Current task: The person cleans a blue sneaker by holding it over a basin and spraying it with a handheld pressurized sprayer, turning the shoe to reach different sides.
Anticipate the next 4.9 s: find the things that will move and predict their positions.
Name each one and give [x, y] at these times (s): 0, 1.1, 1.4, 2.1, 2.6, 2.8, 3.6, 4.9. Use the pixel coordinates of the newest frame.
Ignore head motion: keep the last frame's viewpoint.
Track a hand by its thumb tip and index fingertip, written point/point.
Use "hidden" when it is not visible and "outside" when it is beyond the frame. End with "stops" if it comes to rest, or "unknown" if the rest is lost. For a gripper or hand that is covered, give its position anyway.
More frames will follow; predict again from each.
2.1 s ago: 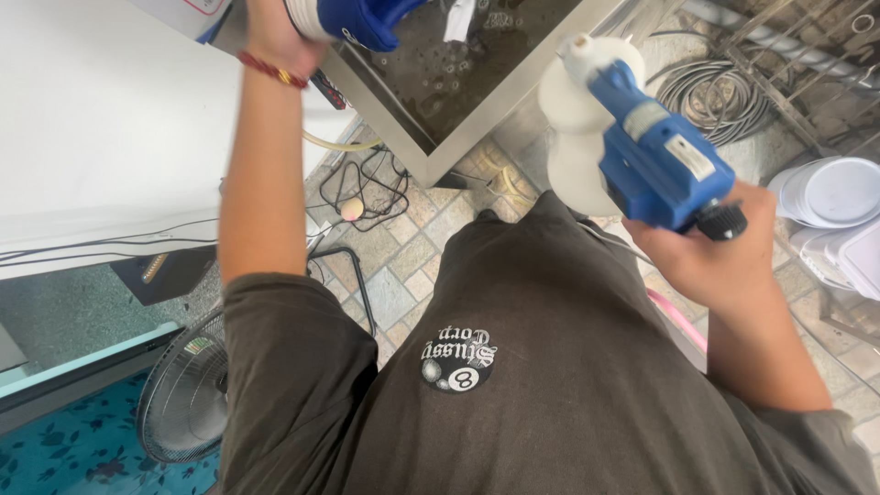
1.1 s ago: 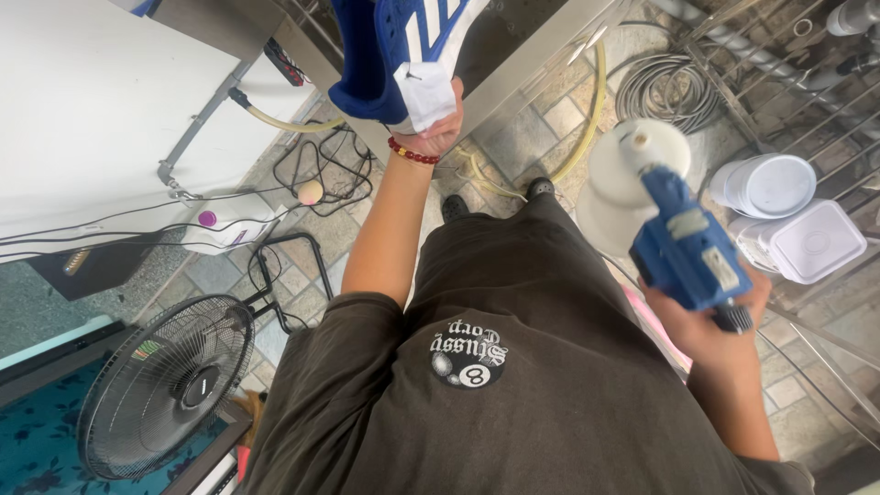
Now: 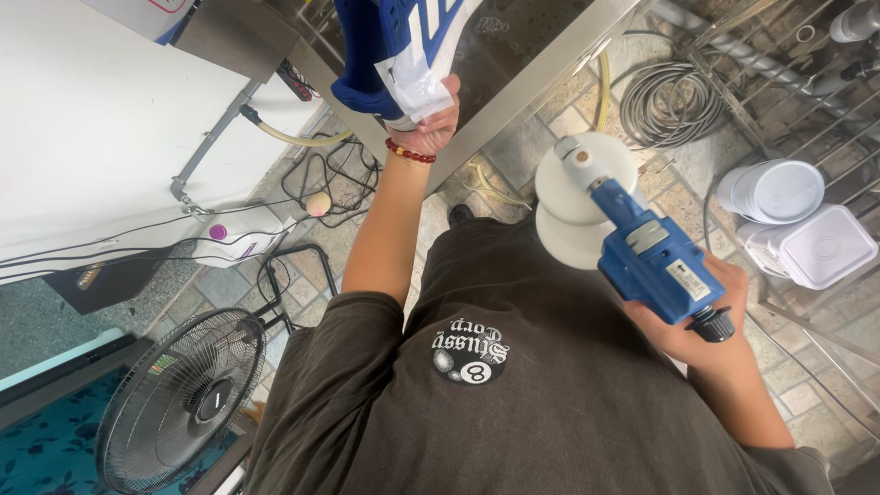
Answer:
blue sneaker with white stripes: [399, 55] [392, 55] [403, 53] [439, 52] [410, 37] [406, 36] [409, 39] [371, 142]
blue spray gun with white bottle: [638, 242] [641, 231] [664, 215] [691, 203] [618, 225] [625, 205] [645, 181] [615, 209]
left hand: [396, 63]/[434, 69] [381, 71]/[421, 76] [390, 73]/[425, 78] [363, 76]/[406, 51] [364, 79]/outside [372, 77]/outside [390, 91]/[348, 10] [305, 175]/[335, 121]
right hand: [634, 308]/[645, 263] [636, 297]/[646, 254] [643, 282]/[654, 242] [657, 267]/[681, 225] [636, 294]/[645, 243] [629, 271]/[652, 253] [628, 251]/[637, 226] [627, 259]/[616, 235]

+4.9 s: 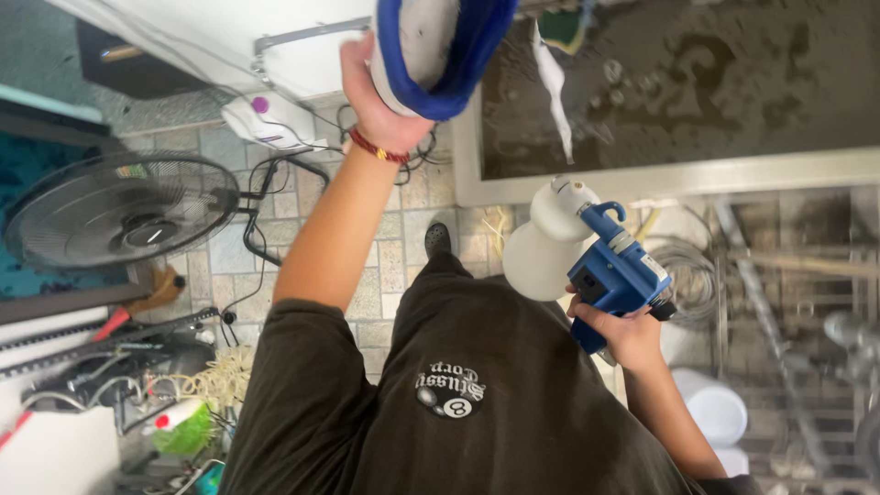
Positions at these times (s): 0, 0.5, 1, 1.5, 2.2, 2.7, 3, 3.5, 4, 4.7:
blue sneaker with white stripes: [440, 48] [502, 114] [545, 181] [587, 133] [572, 121] [578, 123] [578, 121] [582, 120] [577, 111] [576, 106]
blue spray gun with white bottle: [598, 261] [608, 312] [620, 345] [572, 365] [554, 346] [549, 336] [550, 332] [563, 303] [568, 282] [566, 275]
left hand: [366, 34]/[423, 6] [438, 135]/[490, 135] [474, 204]/[520, 218] [547, 108]/[570, 121] [546, 84]/[574, 99] [553, 83]/[584, 101] [555, 80]/[586, 103] [569, 71]/[598, 109] [562, 66]/[590, 103] [559, 58]/[588, 100]
right hand: [579, 310]/[584, 285] [566, 353]/[583, 327] [573, 372]/[596, 357] [533, 397]/[553, 384] [517, 389]/[540, 376] [510, 379]/[528, 371] [509, 376]/[526, 368] [518, 348]/[545, 335] [517, 329]/[544, 318] [520, 330]/[548, 318]

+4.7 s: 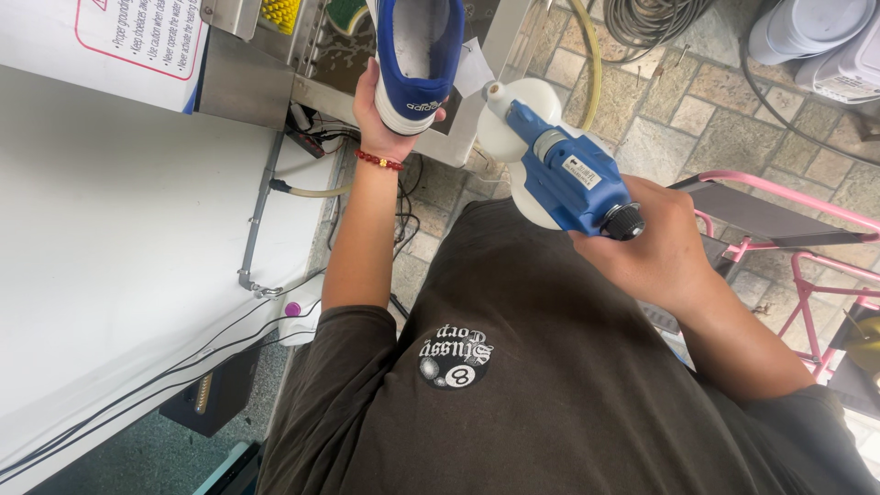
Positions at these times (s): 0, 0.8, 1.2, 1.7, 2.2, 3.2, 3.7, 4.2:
blue sneaker with white stripes: [418, 62] [416, 59] [407, 61] [396, 58] [391, 53] [368, 51] [370, 50] [378, 33]
blue spray gun with white bottle: [554, 159] [566, 161] [567, 171] [598, 188] [606, 188] [576, 199] [556, 209] [581, 158]
left hand: [367, 58]/[419, 49] [365, 63]/[409, 51] [355, 57]/[406, 44] [349, 54]/[396, 44] [339, 46]/[380, 33] [306, 47]/[338, 32] [304, 47]/[331, 44] [320, 24]/outside
right hand: [581, 235]/[587, 200] [585, 236]/[593, 206] [584, 246]/[593, 210] [615, 264]/[618, 231] [626, 268]/[635, 226] [618, 274]/[611, 219] [604, 272]/[598, 229] [613, 228]/[610, 201]

